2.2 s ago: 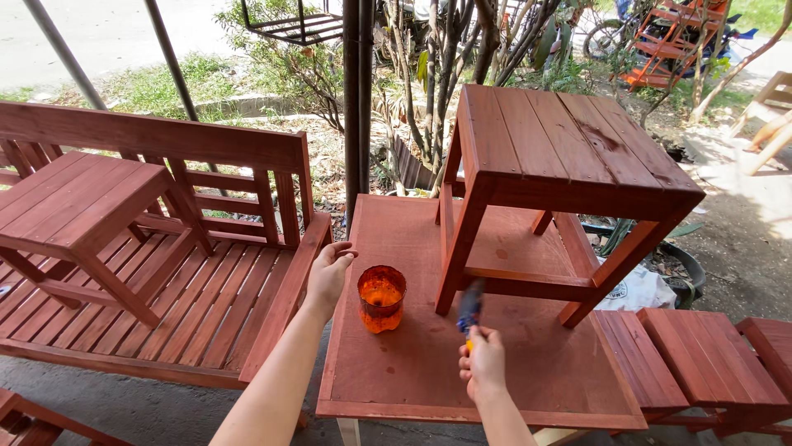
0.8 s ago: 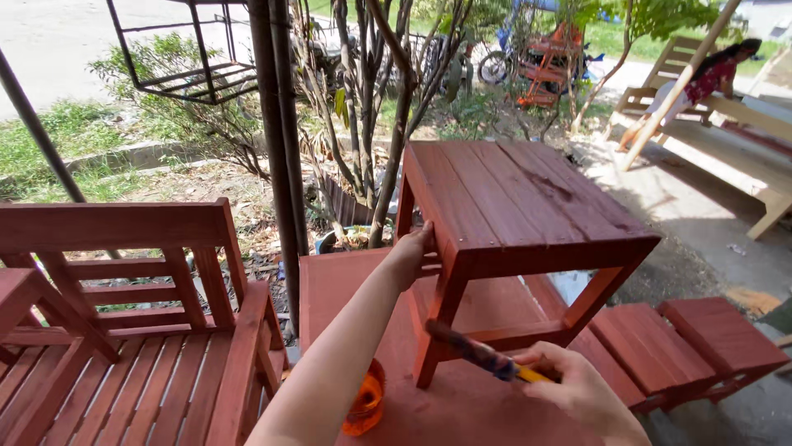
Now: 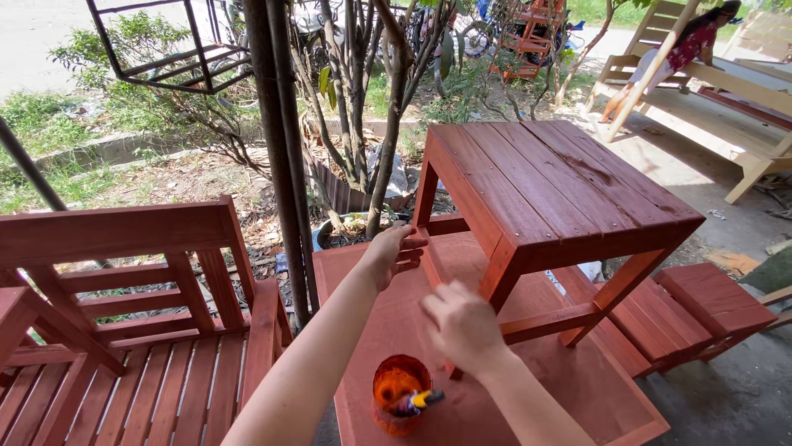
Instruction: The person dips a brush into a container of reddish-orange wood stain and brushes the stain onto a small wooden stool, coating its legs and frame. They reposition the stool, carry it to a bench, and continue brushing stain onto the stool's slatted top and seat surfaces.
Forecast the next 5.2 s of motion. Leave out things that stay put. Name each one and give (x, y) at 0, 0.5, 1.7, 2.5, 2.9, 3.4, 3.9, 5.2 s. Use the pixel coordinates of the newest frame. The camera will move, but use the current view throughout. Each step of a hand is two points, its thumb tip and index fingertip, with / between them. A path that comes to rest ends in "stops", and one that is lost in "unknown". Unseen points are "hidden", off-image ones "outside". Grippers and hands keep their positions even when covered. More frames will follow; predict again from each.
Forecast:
glossy red wooden stool with dark knot: (544, 208) (547, 205) (600, 207) (637, 214) (619, 208) (609, 203) (609, 213) (568, 205)
left hand: (408, 225)/(417, 232) (446, 167)/(469, 174) (565, 233)/(568, 226) (533, 259)/(506, 235) (556, 254)/(571, 215) (547, 253)/(550, 213) (529, 223)/(496, 196) (482, 152)/(488, 167)
right hand: (425, 319)/(427, 312) (462, 252)/(462, 207) (633, 263)/(642, 231) (638, 256)/(667, 207) (635, 250)/(651, 211) (625, 268)/(665, 226) (678, 269)/(700, 228) (675, 183)/(652, 193)

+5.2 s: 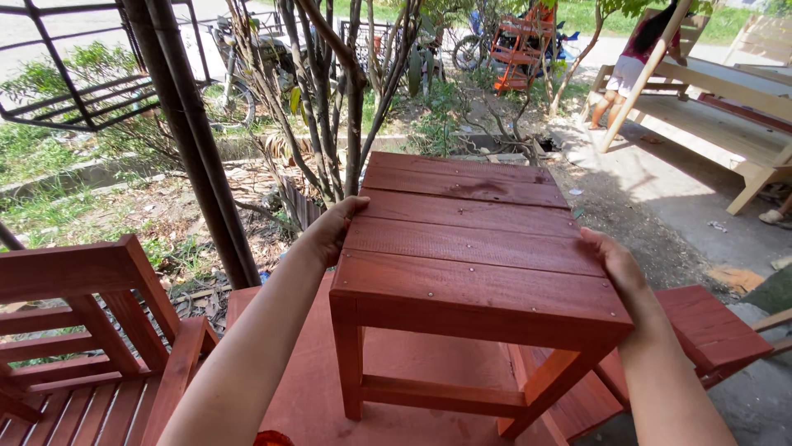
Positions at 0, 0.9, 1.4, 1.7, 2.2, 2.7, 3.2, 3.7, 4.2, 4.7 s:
glossy red wooden stool with dark knot: (470, 254) (536, 250) (725, 289) (779, 309) outside outside outside outside outside outside
left hand: (364, 197)/(378, 212) (434, 191)/(437, 205) (602, 229)/(594, 240) (666, 237)/(659, 248) (754, 286)/(746, 301) (785, 390)/(782, 406) (746, 434)/outside outside outside outside/(714, 417)
right hand: (590, 229)/(570, 237) (661, 247)/(648, 232) outside outside outside outside outside outside outside outside

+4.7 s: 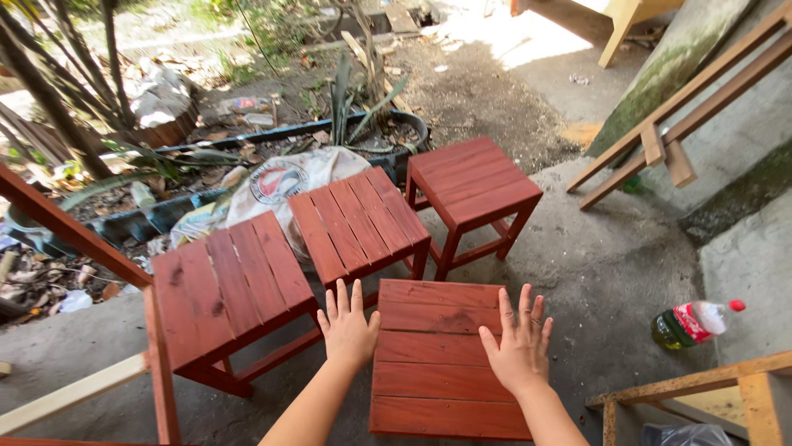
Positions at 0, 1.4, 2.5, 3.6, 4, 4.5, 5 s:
left hand: (377, 313)/(354, 281) outside unknown
right hand: (483, 330)/(504, 291) (43, 231)/outside unknown

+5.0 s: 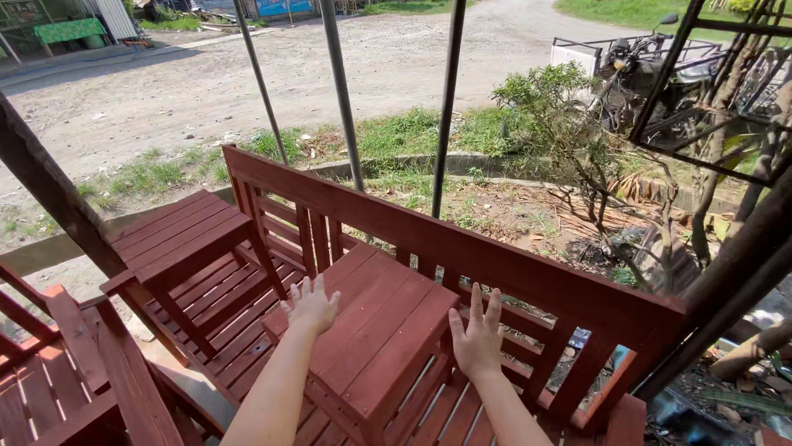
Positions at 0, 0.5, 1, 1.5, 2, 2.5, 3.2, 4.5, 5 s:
matte red slatted wooden stool: (365, 328) (372, 333) (384, 342) (441, 360) (502, 405) (511, 428) (511, 428) (511, 428) hidden
left hand: (336, 293)/(316, 272) (317, 295)/(304, 300) (319, 316)/(307, 336) (369, 305)/(362, 321) (421, 350)/(396, 376) (518, 375)/(496, 335) outside outside outside
right hand: (451, 312)/(479, 284) (437, 344)/(462, 350) (450, 364)/(468, 362) (530, 374)/(549, 359) (579, 441)/(601, 436) outside outside outside unknown

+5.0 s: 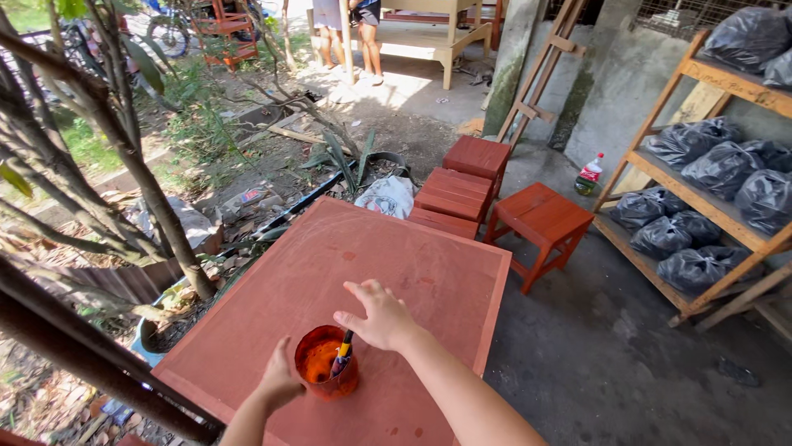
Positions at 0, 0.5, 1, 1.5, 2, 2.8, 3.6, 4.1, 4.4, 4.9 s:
glass bottle of red liquid: hidden hidden outside outside outside outside outside (786, 89) (666, 117) (520, 175)
small metal bottle cap: hidden hidden outside outside outside outside outside outside (708, 64) (532, 121)
left hand: (309, 385)/(290, 325) (375, 242)/(344, 210) (571, 202)/(554, 166) (699, 178)/(691, 145) outside outside outside (783, 99)/(755, 87) (649, 136)/(621, 116) (489, 153)/(464, 141)
right hand: (337, 317)/(349, 282) (466, 237)/(484, 200) (647, 194)/(676, 162) (787, 180)/outside outside outside outside (758, 115)/(737, 97) (639, 147)/(621, 132) (497, 204)/(476, 183)

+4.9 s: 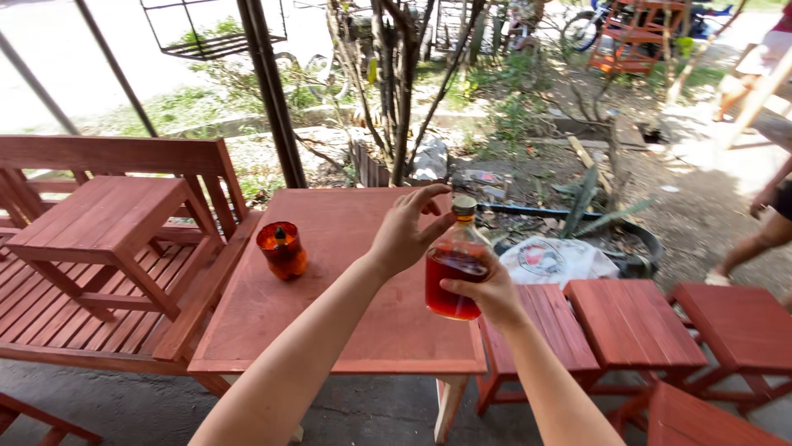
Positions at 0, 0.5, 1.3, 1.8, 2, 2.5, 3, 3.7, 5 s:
glass bottle of red liquid: (455, 266) (371, 200) (312, 194) (312, 198) (306, 199) (304, 207) (304, 213) (309, 213) (304, 220)
small metal bottle cap: (463, 204) (349, 147) (302, 159) (278, 165) (276, 175) (267, 183) (241, 191) (237, 196) (250, 189)
left hand: (451, 219)/(444, 188) (362, 169)/(349, 168) (292, 173)/(287, 192) (294, 192)/(304, 178) (295, 189)/(288, 190) (287, 195)/(283, 199) (258, 207)/(256, 204) (255, 208)/(257, 213) (273, 211)/(274, 210)
right hand: (447, 285)/(456, 250) (368, 223)/(365, 195) (322, 221)/(331, 207) (321, 224)/(333, 209) (317, 228)/(327, 210) (320, 234)/(328, 215) (328, 233)/(328, 219) (333, 227)/(327, 216) (327, 243)/(327, 227)

